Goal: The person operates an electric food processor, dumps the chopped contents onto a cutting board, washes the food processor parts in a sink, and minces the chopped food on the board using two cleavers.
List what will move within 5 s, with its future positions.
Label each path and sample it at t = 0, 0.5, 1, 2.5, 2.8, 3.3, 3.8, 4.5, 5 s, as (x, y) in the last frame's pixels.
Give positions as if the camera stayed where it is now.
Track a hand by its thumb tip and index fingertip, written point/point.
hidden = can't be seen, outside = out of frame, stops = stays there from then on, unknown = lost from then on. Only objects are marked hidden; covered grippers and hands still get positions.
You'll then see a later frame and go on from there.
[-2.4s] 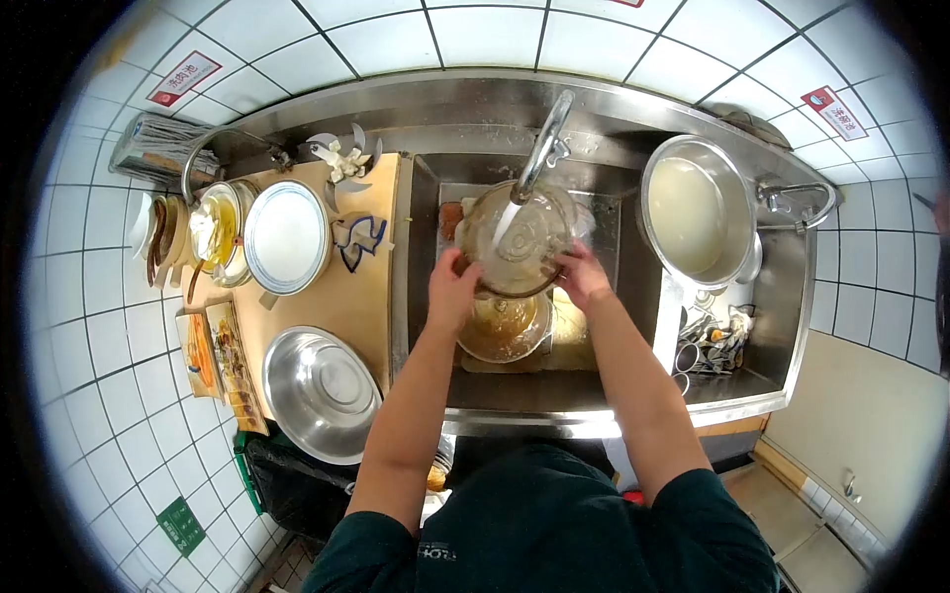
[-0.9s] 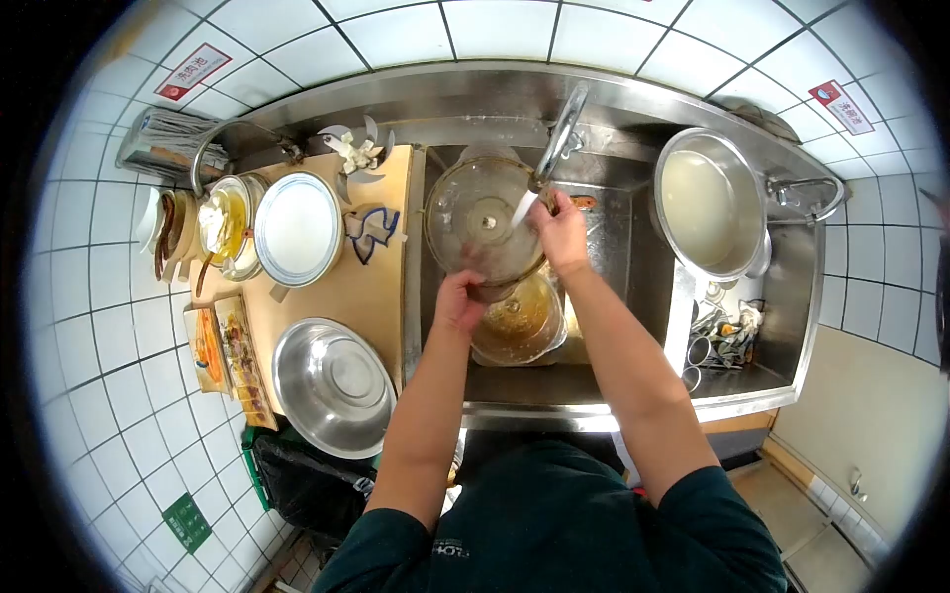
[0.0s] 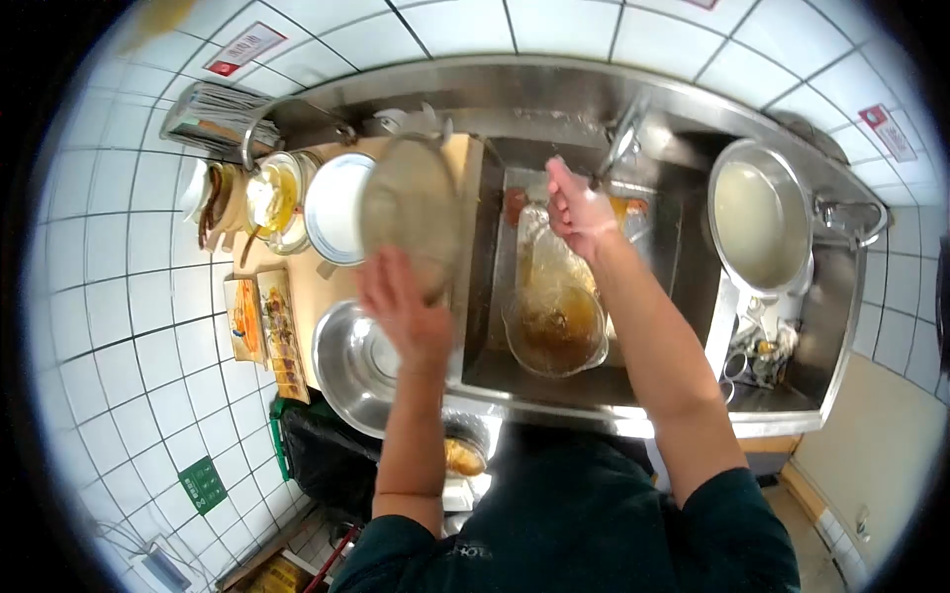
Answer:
round translucent food processor lid: (408, 219) (355, 236) stops
clear food processor bowl: (555, 329) (550, 321) (555, 255) (565, 224) (562, 220) (583, 244) (598, 204) (589, 262) (588, 279)
left hand: (418, 295)/(391, 247) (386, 279)/(365, 236) (399, 274)/(350, 239) (511, 257)/(535, 256) (519, 251)/(541, 263) (555, 313)/(545, 302) (558, 242)/(540, 218) (564, 288)/(531, 259) (586, 339)/(567, 316)
right hand: (554, 172)/(551, 192) (590, 316)/(594, 310) (605, 267)/(605, 265) (645, 245)/(657, 224) (646, 242)/(655, 226) (634, 217)/(646, 203) (637, 239)/(657, 226) (614, 296)/(647, 264) (626, 312)/(640, 296)

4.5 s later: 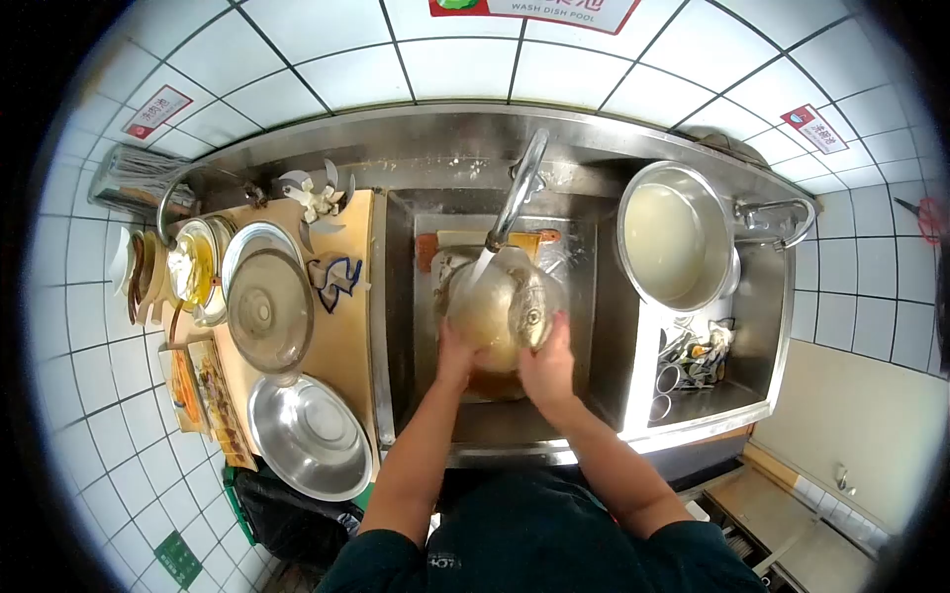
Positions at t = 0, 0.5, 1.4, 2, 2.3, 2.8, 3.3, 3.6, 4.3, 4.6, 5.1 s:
clear food processor bowl: (502, 308) (502, 326) (502, 319) (520, 275) (495, 303) (460, 294) (465, 277) (453, 281) (497, 334) (542, 354) (573, 396)
left hand: (481, 335)/(446, 308) (507, 387)/(486, 366) (501, 365)/(468, 355) (482, 232)/(468, 207) (449, 316)/(435, 290) (452, 332)/(429, 293) (434, 332)/(421, 286) (423, 331)/(417, 298) (447, 376)/(440, 340) (332, 262)/(308, 228) (299, 188)/(295, 188)
right hand: (529, 341)/(559, 305) (544, 353)/(557, 333) (562, 310)/(565, 311) (570, 297)/(576, 281) (546, 276)/(545, 262) (472, 233)/(461, 232) (545, 180)/(538, 180) (562, 219)/(560, 213) (554, 336)/(557, 304) (597, 368)/(606, 343) (630, 414)/(653, 390)

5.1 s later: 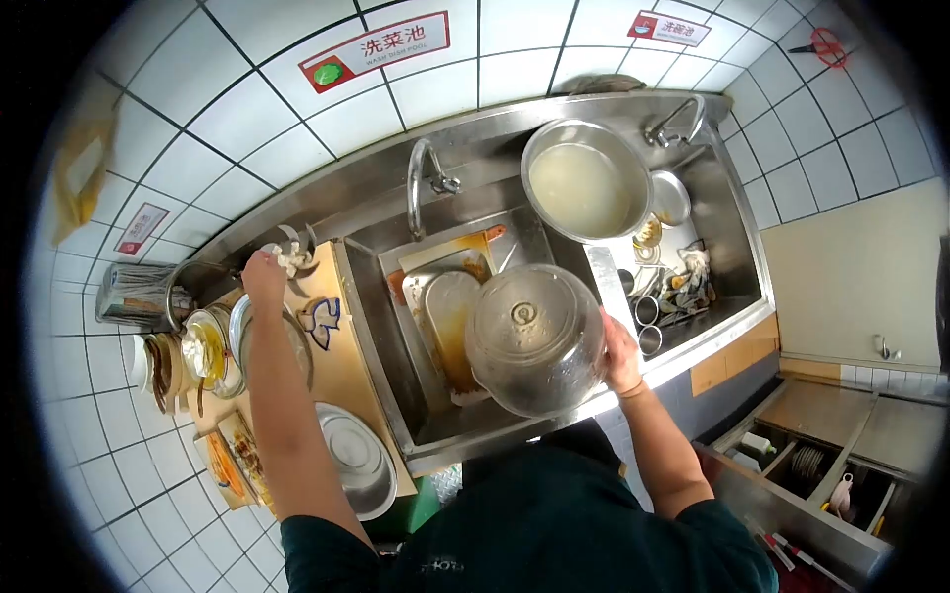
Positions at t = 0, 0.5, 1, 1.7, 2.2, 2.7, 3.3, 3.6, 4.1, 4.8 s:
clear food processor bowl: (536, 339) (588, 330) (673, 308) (705, 305) (686, 289) (645, 361) (669, 355) (670, 353) (667, 354) (659, 346)
food processor blade with white shaft: (294, 258) (308, 284) (416, 343) (472, 344) (453, 348) (681, 375) (700, 364) (684, 362) (671, 356) (653, 346)
left hand: (271, 254)/(268, 256) (284, 288)/(282, 287) (389, 355)/(386, 351) (449, 354)/(442, 349) (430, 359)/(419, 355) (672, 405)/(674, 395) (699, 370)/(699, 365) (679, 365)/(682, 361) (667, 355)/(669, 350) (686, 374)/(683, 347)
right hand: (598, 340)/(603, 306) (653, 327)/(664, 297) (719, 321)/(734, 296) (740, 328)/(746, 308) (707, 339)/(698, 332) (667, 397)/(654, 402) (680, 397)/(665, 399) (683, 393)/(669, 398) (680, 393)/(666, 398) (678, 394)/(672, 385)

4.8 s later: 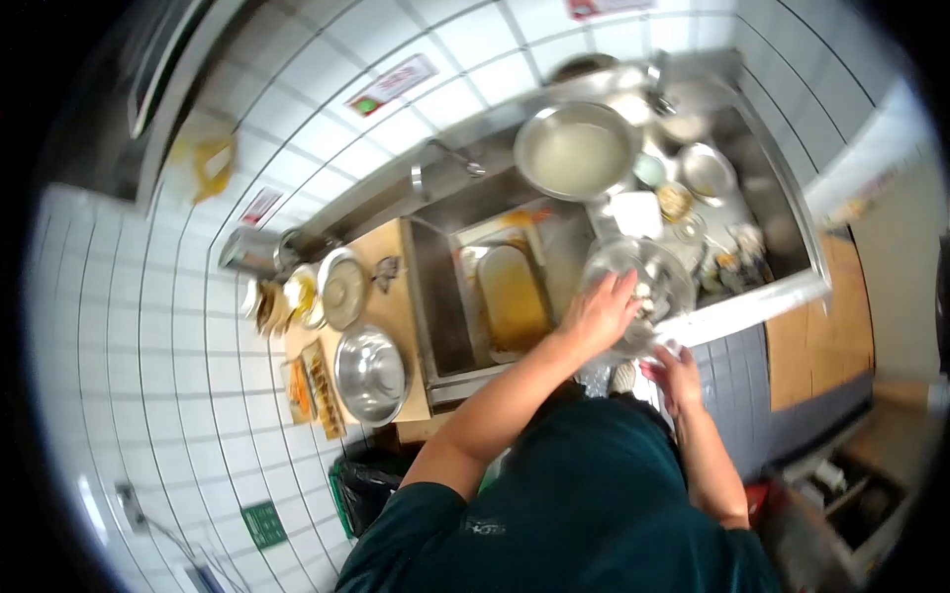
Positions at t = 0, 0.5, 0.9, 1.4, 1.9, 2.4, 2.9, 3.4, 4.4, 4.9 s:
round translucent food processor lid: (343, 292) (343, 292) (337, 290) (373, 281) (479, 314) (405, 268) (644, 294) (638, 299) (708, 540) outside
clear food processor bowl: (641, 294) (638, 296) (639, 299) (636, 298) (639, 298) (641, 299) (633, 296) (634, 304) (702, 545) outside
left hand: (633, 305)/(627, 276) (368, 304)/(349, 291) (362, 298)/(337, 281) (382, 307)/(360, 286) (478, 335)/(474, 294) (385, 305)/(396, 247) (596, 329)/(640, 323) (580, 310)/(622, 318) (698, 519)/(707, 511) outside
right hand: (660, 347)/(665, 343) (665, 345)/(670, 338) (663, 346)/(669, 342) (663, 345)/(665, 344) (666, 343)/(669, 349) (669, 341)/(670, 347) (700, 333)/(683, 338) (687, 342)/(679, 342) (720, 569)/(715, 567) outside

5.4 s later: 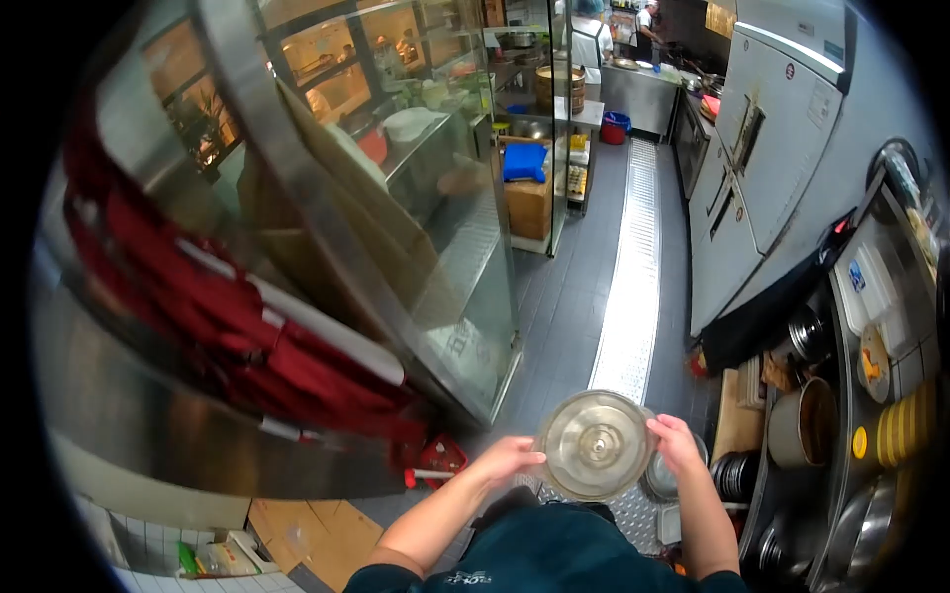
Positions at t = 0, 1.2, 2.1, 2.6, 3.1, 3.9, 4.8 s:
round translucent food processor lid: (598, 445) (495, 198) (419, 193) (389, 192) (389, 192) hidden hidden
clear food processor bowl: (597, 452) (504, 204) (423, 198) (392, 197) (392, 197) hidden hidden
left hand: (546, 456)/(552, 446) (501, 213)/(501, 215) unknown
right hand: (650, 420)/(647, 422) (694, 248)/(693, 252) unknown

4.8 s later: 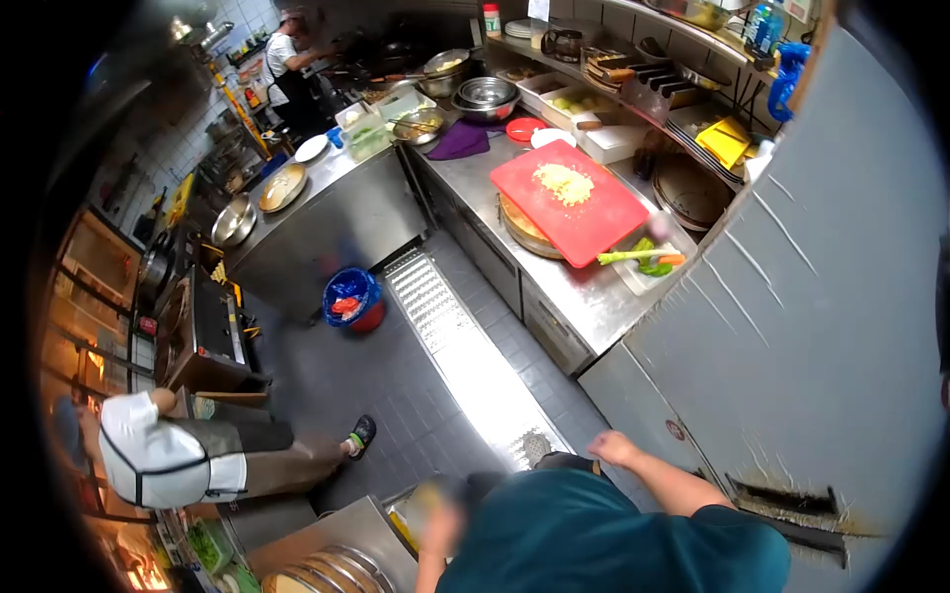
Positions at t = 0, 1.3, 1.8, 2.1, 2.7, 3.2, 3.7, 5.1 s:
clear plastic tub of vegetables: (653, 256) (664, 261) (644, 207) (578, 152) (578, 152) (578, 152) (578, 152) hidden
left hand: (457, 510)/(453, 503) (427, 232)/(426, 227) (440, 209)/(441, 204) (420, 209)/(422, 208) (357, 247)/(355, 251) (369, 227)/(368, 228) (389, 218)/(390, 213) (408, 227)/(399, 230)
right hand: (585, 450)/(593, 447) (658, 301)/(647, 297) (632, 249)/(653, 267) (562, 182)/(583, 183) (446, 134)/(451, 136) (464, 139)/(473, 129) (505, 143)/(523, 132) (620, 53)/(621, 56)

